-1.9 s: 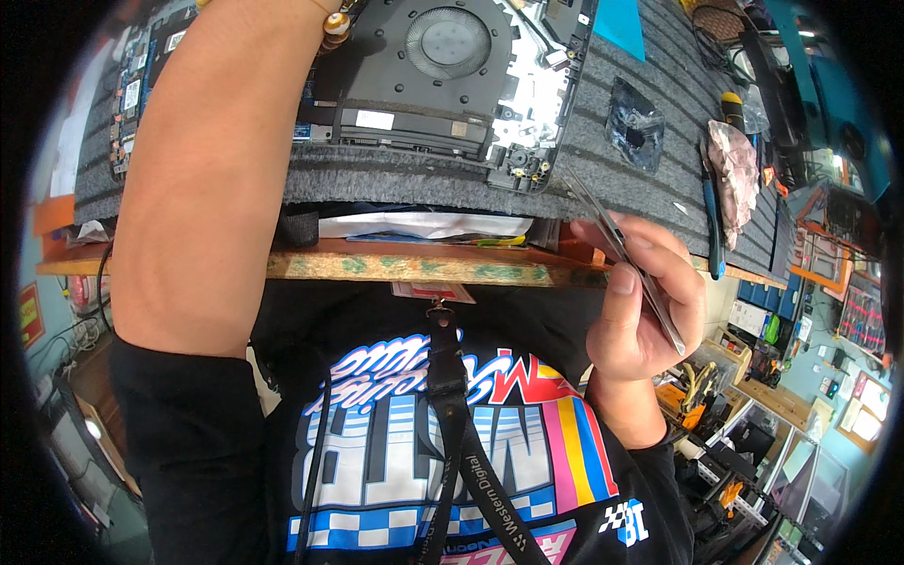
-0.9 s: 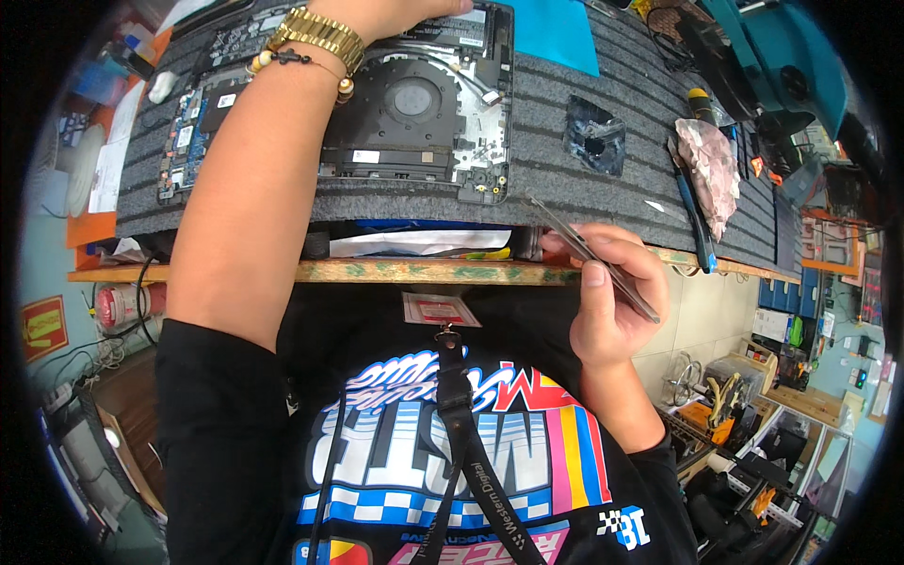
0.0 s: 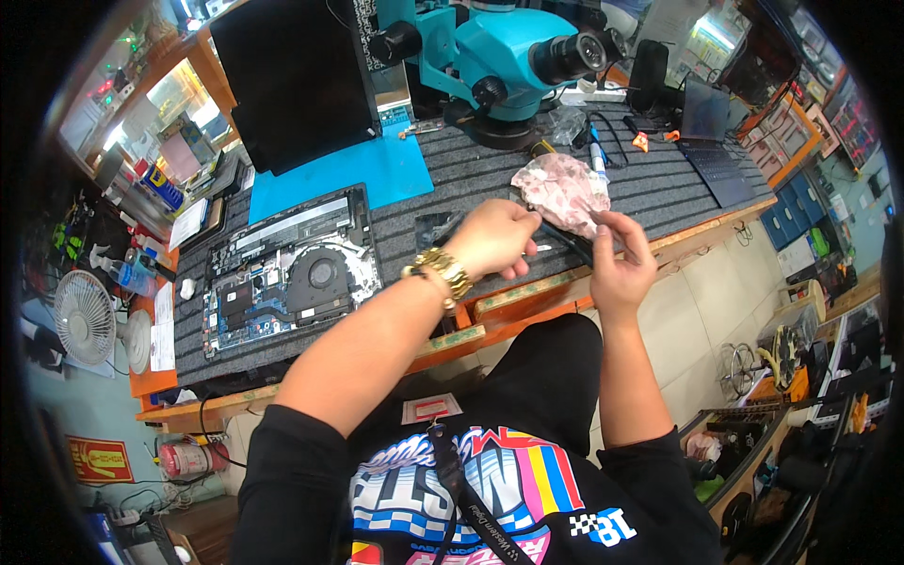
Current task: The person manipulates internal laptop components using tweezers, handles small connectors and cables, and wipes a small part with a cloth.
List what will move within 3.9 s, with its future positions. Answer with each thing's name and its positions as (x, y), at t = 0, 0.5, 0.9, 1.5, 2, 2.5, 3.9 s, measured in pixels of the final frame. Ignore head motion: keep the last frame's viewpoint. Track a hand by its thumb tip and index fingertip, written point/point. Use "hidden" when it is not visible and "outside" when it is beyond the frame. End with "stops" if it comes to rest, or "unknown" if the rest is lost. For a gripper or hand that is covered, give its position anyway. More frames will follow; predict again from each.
metal tweezers: (599, 230) (604, 220) (599, 234) (598, 254) (612, 254) (618, 253) (552, 216)
stained pink cloth: (562, 191) (567, 191) (558, 213) (570, 207) (568, 211) (567, 206) (574, 176)
left hand: (543, 217)/(535, 233) (547, 201)/(552, 213) (518, 195)/(542, 196) (562, 214)/(568, 213) (568, 217)/(583, 233) (572, 210)/(589, 230) (371, 400)/(378, 393)
right hand: (605, 229)/(606, 216) (605, 221)/(602, 207) (587, 232)/(586, 214) (590, 249)/(591, 232) (605, 250)/(603, 235) (621, 255)/(615, 235) (557, 229)/(547, 212)

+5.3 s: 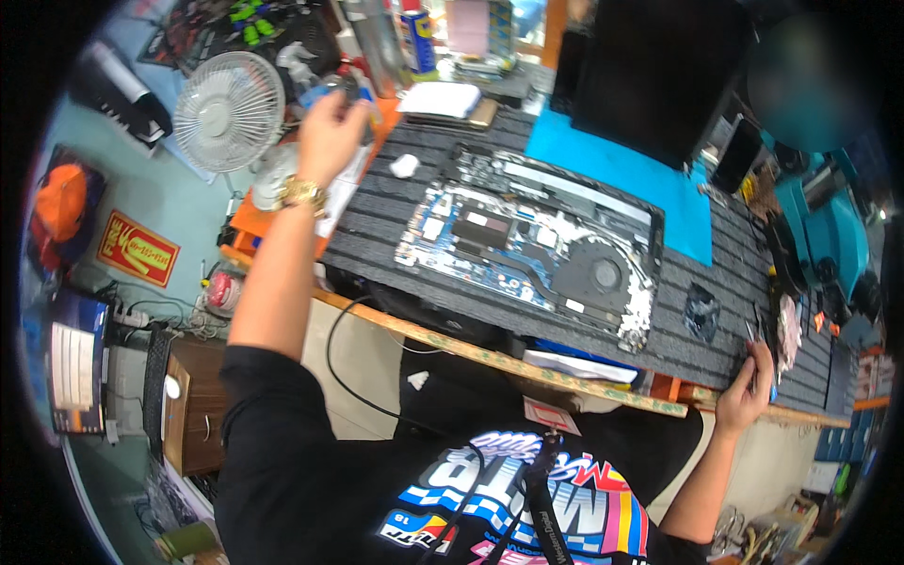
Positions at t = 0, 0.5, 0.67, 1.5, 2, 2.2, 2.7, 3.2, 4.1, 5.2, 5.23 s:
small dark vape device: (340, 90) (569, 410) (596, 497) (612, 521) (602, 526) (601, 520) (597, 506) (599, 506) (603, 506) (578, 515) (575, 521)
left hand: (371, 105)/(356, 111) (578, 440)/(602, 391) (587, 501)/(618, 470) (637, 515)/(659, 523) (616, 534)/(643, 521) (597, 559)/(634, 545) outside/(604, 555) outside/(604, 552) outside/(622, 551) (572, 527)/(606, 509) (568, 533)/(604, 515)

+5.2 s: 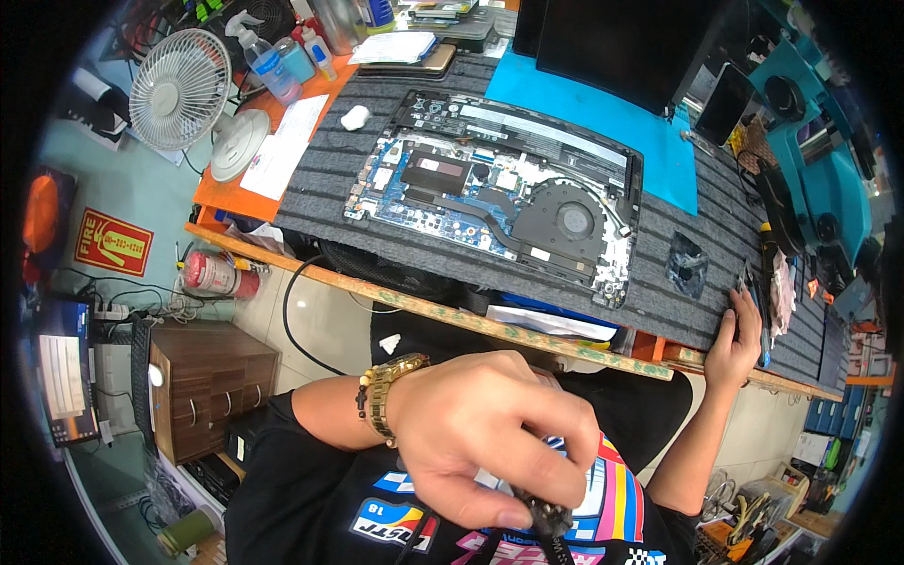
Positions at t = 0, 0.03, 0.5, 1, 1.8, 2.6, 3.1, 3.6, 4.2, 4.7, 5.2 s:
metal tweezers: (740, 291) (740, 291) (741, 289) (740, 288) (740, 286) (737, 293) (736, 291) (736, 290) (727, 310) stops
small dark vape device: (537, 504) (533, 511) (524, 499) (524, 501) (510, 502) (357, 136) (293, 46) (310, 48) (485, 326) (543, 400) (539, 394)
left hand: (528, 519)/(573, 497) (522, 527)/(569, 505) outside/(548, 543) outside/(548, 549) outside/(541, 548) (333, 140)/(372, 128) (320, 54)/(320, 49) (322, 51)/(331, 52) (496, 346)/(510, 325) (542, 423)/(544, 404) (534, 412)/(513, 397)

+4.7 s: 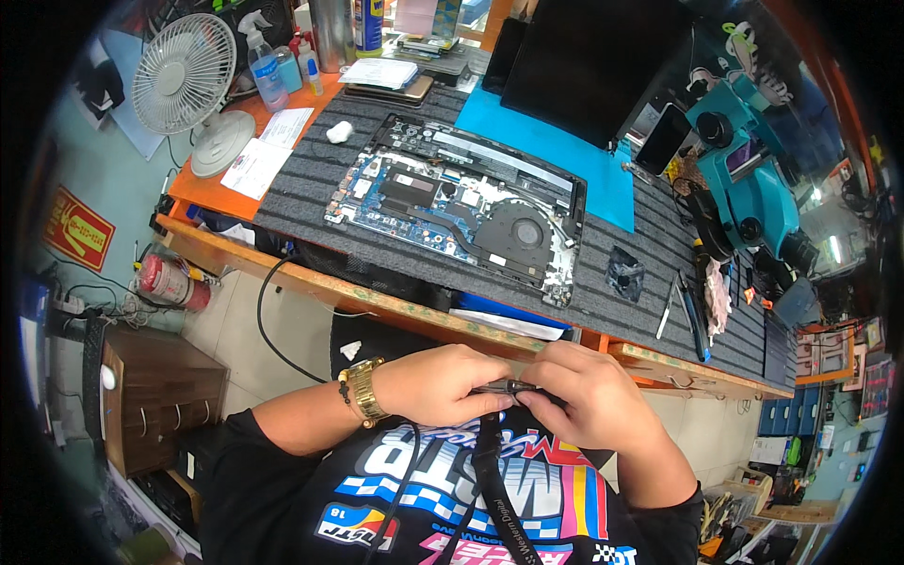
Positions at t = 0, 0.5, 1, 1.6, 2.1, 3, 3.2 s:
metal tweezers: (665, 311) (665, 311) (665, 311) (665, 311) (665, 311) (674, 297) (672, 293)
small dark vape device: (506, 387) (500, 385) (489, 376) (490, 336) (491, 337) (511, 459) (534, 512)
left hand: (506, 409)/(506, 394) (496, 402)/(475, 392) (486, 395)/(461, 387) (487, 356)/(466, 350) (488, 355)/(469, 346) (501, 450)/(552, 425) (537, 465)/(575, 466)
right hand: (530, 399)/(531, 382) (516, 396)/(518, 382) (505, 387)/(505, 371) (513, 345)/(514, 329) (515, 348)/(516, 330) (668, 311)/(668, 298) (676, 307)/(676, 296)

